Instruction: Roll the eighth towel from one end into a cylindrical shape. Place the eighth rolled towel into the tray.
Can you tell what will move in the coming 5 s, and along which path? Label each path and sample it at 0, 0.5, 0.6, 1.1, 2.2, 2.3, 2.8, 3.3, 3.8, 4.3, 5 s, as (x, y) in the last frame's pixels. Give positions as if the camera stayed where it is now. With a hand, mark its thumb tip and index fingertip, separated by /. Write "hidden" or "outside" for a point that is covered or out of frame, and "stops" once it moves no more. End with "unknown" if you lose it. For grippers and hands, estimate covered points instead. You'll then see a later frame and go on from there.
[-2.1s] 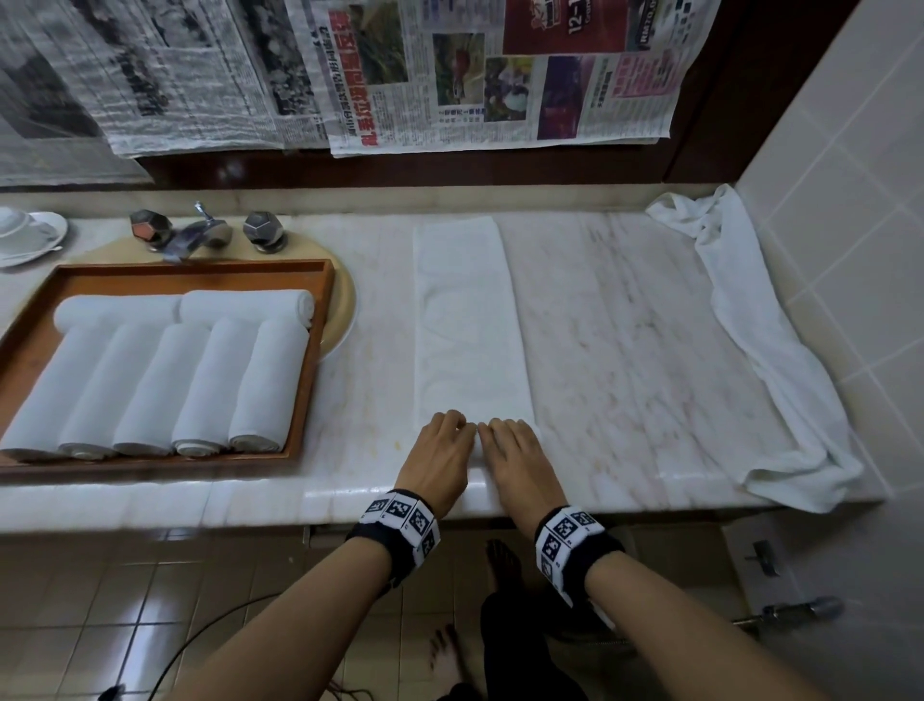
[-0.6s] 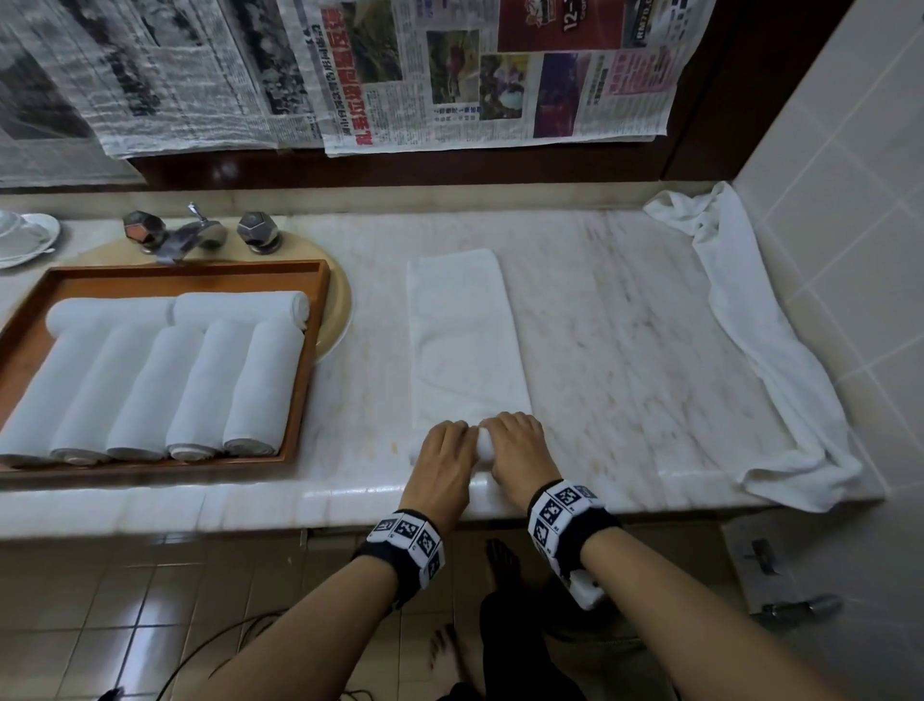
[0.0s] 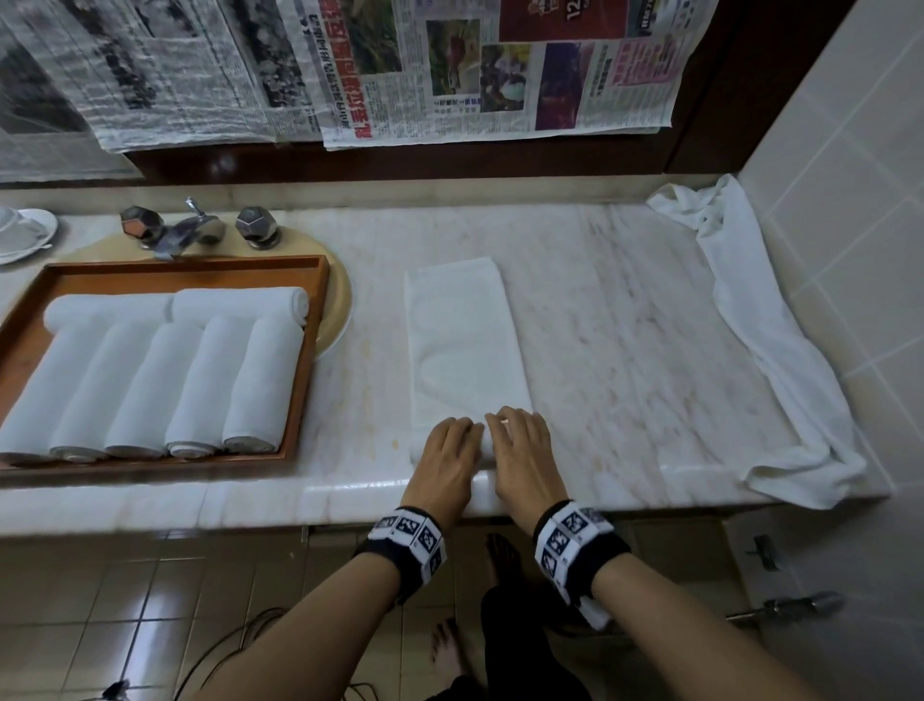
white hand towel: (466, 364) (461, 375) (462, 375) (459, 388) (454, 371) (455, 371) (451, 357) (442, 352) (451, 342) (403, 310) (311, 290)
left hand: (459, 467)/(474, 433) (459, 482)/(474, 433) (458, 474)/(472, 433) (463, 462)/(469, 434) (451, 407)/(463, 379) (456, 424)/(460, 382) (460, 368)/(450, 356) (451, 367)/(445, 315) (464, 346)/(444, 303) (384, 317)/(376, 275) (275, 286)/(273, 263)
right hand: (506, 460)/(494, 429) (506, 446)/(487, 425) (508, 463)/(491, 429) (492, 446)/(478, 418) (492, 409)/(475, 398) (482, 393)/(471, 385) (490, 400)/(473, 356) (465, 344)/(458, 314) (465, 343)/(462, 295) (376, 310)/(395, 276) (272, 293)/(297, 313)

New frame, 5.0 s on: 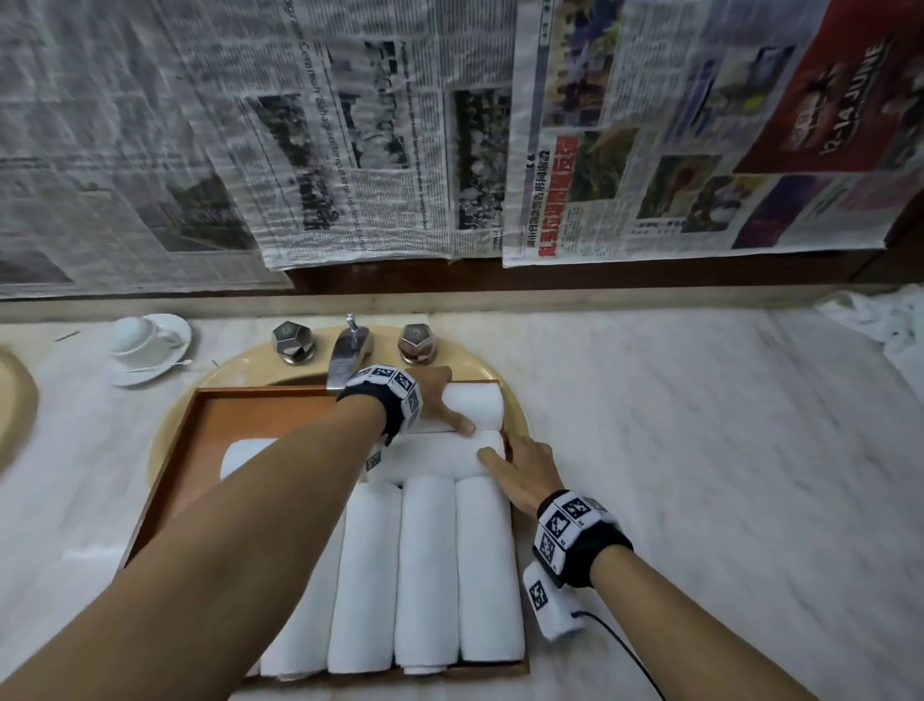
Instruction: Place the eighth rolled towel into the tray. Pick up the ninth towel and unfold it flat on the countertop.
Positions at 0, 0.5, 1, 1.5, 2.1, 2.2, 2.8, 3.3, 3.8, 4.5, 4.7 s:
white hand towel: (459, 403) (457, 403) (452, 403) (433, 406) stops
white hand towel: (892, 330) (892, 330) (892, 330) (892, 330) (892, 330) outside outside (822, 184) (746, 177) (838, 193) (820, 193)
left hand: (472, 431)/(445, 390) (474, 415)/(442, 393) (474, 411)/(450, 395) (663, 401)/(652, 398) outside outside outside unknown
right hand: (482, 448)/(488, 457) (483, 445)/(484, 451) (482, 448)/(492, 461) (673, 425)/(659, 419) outside outside outside unknown

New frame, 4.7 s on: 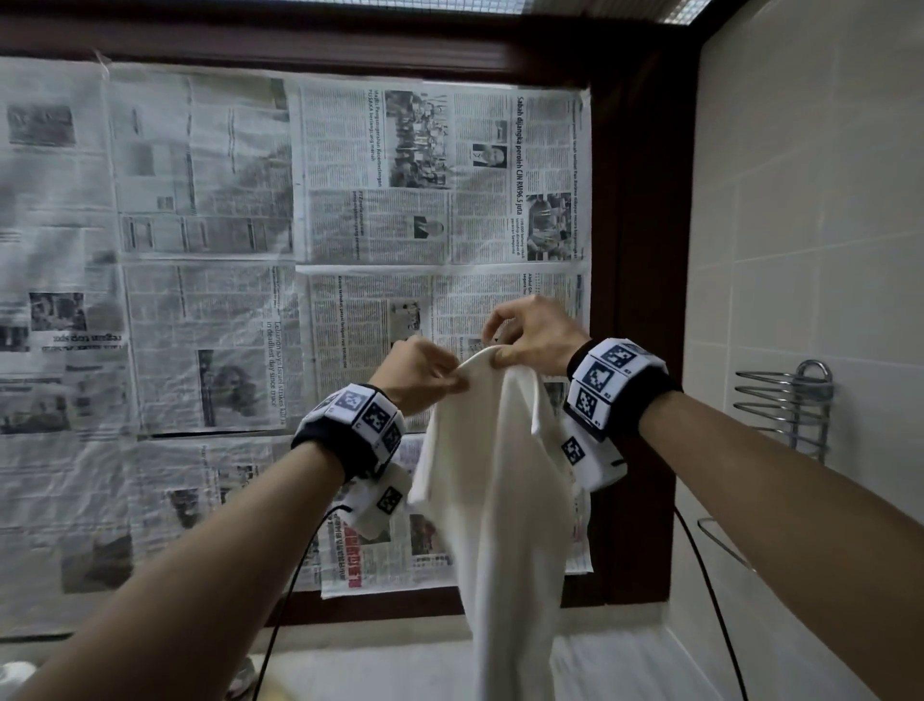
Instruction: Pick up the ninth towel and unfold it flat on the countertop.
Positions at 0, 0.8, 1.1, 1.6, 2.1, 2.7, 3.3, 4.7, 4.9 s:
white hand towel: (505, 535) (463, 534) (479, 473) (494, 696) outside outside outside outside outside
left hand: (462, 382)/(460, 385) (346, 302)/(336, 324) (347, 210)/(362, 219) (402, 494)/(389, 508) outside outside outside outside outside
right hand: (495, 364)/(488, 342) (611, 321)/(609, 330) (623, 238)/(641, 247) (558, 486)/(564, 491) outside outside outside outside outside

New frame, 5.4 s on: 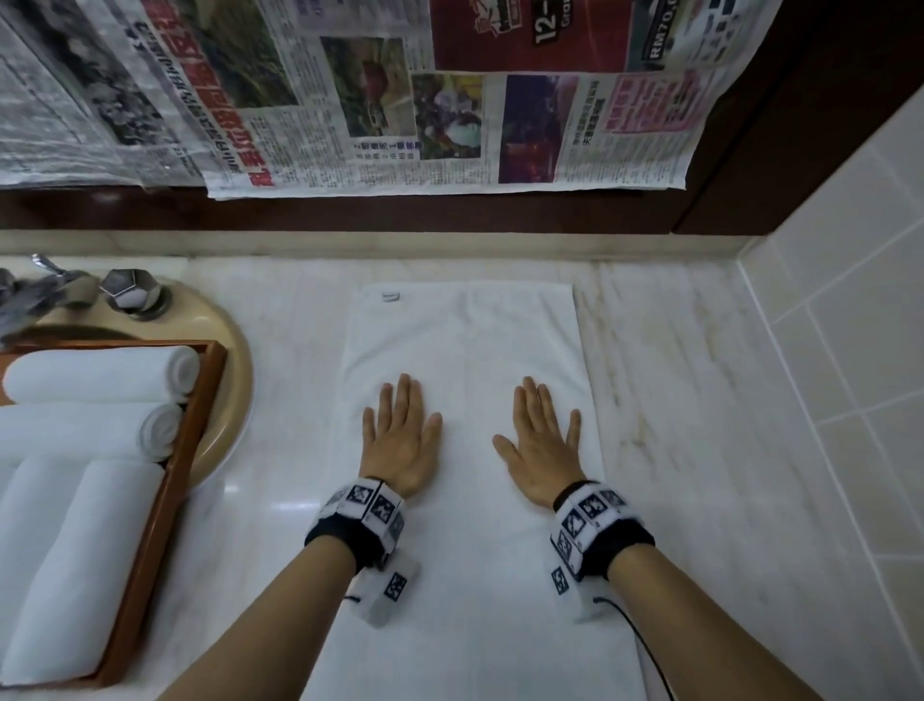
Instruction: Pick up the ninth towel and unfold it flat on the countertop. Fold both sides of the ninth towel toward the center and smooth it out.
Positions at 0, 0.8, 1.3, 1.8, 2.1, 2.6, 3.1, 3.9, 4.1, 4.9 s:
white hand towel: (466, 484) (471, 474) (471, 455) (465, 449) (465, 450) (465, 505) (468, 490) (439, 496) (443, 502) (396, 485)
left hand: (433, 419)/(410, 385) (436, 349)/(428, 326) (451, 334)/(455, 313) (410, 325)/(396, 297) (407, 320)/(382, 293) (403, 433)/(381, 397) (407, 392)/(399, 353) (530, 401)/(500, 444) (526, 444)/(508, 465) (345, 422)/(333, 457)
right hand: (499, 441)/(523, 395) (508, 362)/(519, 327) (475, 352)/(474, 313) (519, 331)/(528, 297) (521, 336)/(541, 299) (529, 444)/(553, 398) (547, 315)/(553, 290) (464, 268)/(457, 272) (473, 266)/(473, 270) (375, 282)/(371, 287)

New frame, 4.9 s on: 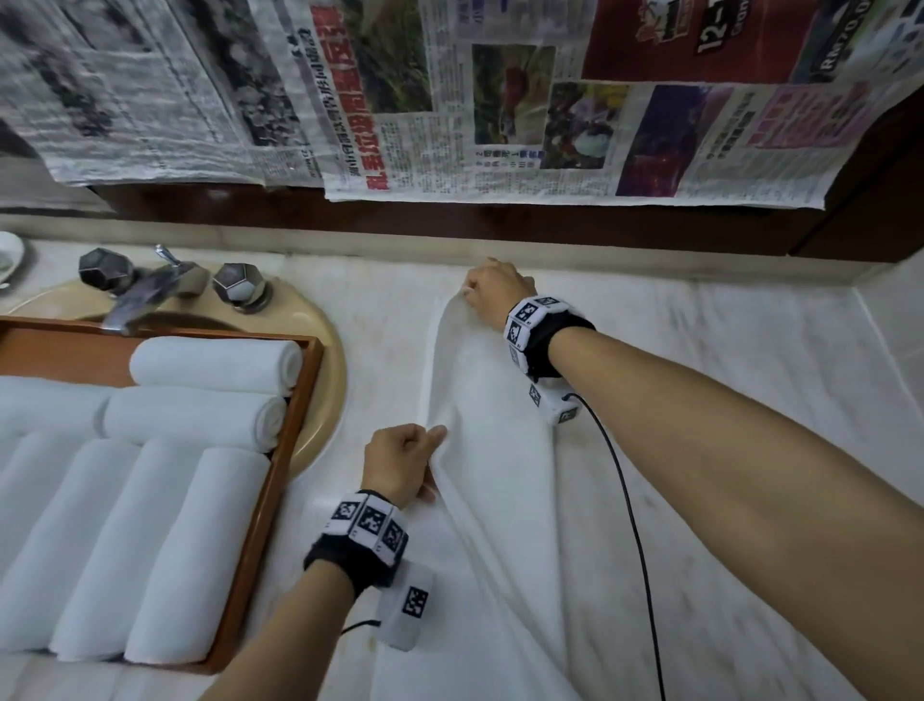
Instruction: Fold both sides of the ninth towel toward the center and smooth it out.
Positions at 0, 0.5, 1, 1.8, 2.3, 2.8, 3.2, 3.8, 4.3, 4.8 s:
white hand towel: (488, 499) (490, 487) (487, 485) (485, 515) (485, 536) (486, 549) (482, 559) (477, 583) (472, 569) (471, 573)
left hand: (441, 429)/(428, 464) (428, 396)/(429, 417) (425, 390)/(425, 416) (433, 393)/(421, 424) (513, 591)/(554, 577) (470, 653)/(494, 632) outside outside outside outside
right hand: (473, 290)/(467, 294) (483, 299)/(472, 302) (457, 334)/(441, 305) (525, 471)/(522, 440) (536, 560)/(534, 497) (535, 628)/(539, 499) (543, 615)/(534, 553) (526, 699)/(541, 566) (503, 662)/(493, 575) (415, 631)/(404, 632)

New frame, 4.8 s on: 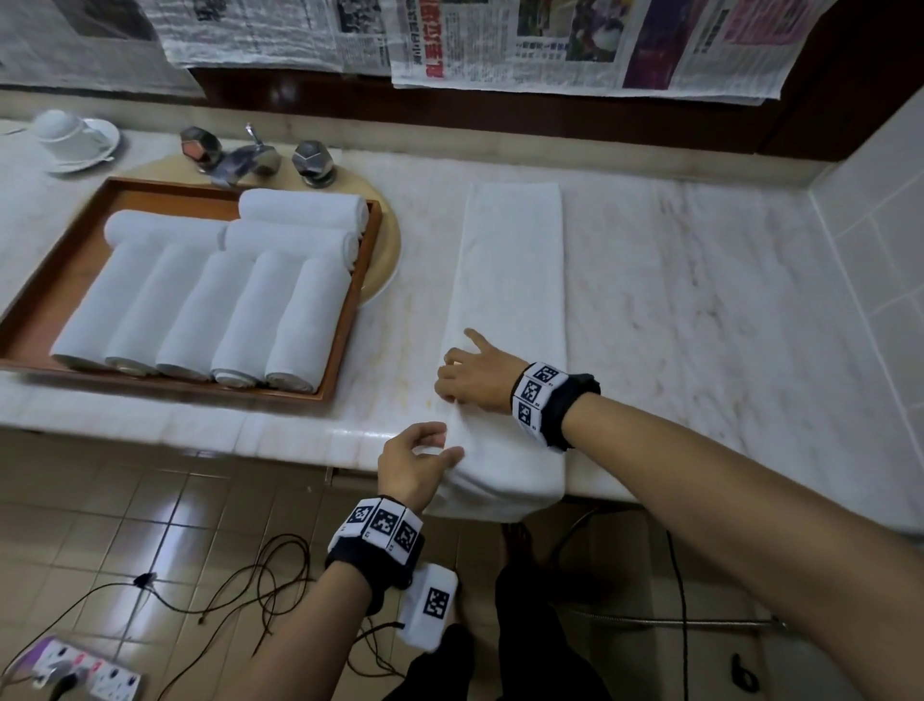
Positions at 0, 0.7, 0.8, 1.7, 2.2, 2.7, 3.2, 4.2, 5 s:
white hand towel: (507, 344) (506, 343) (506, 340) (503, 336) (502, 335) (499, 334) (497, 336) (510, 313) (518, 303)
left hand: (459, 449)/(446, 433) (438, 447)/(436, 460) (435, 452)/(434, 462) (434, 409)/(434, 423) (445, 378)/(438, 388) (448, 327)/(445, 336) (448, 311)/(432, 312) (509, 238)/(497, 218) (525, 273)/(519, 245)
right hand: (465, 383)/(455, 392) (447, 370)/(449, 373) (451, 363)/(449, 368) (453, 327)/(444, 336) (466, 300)/(450, 309) (470, 280)/(454, 286) (469, 276)/(463, 249) (532, 273)/(551, 242) (544, 271)/(551, 239)

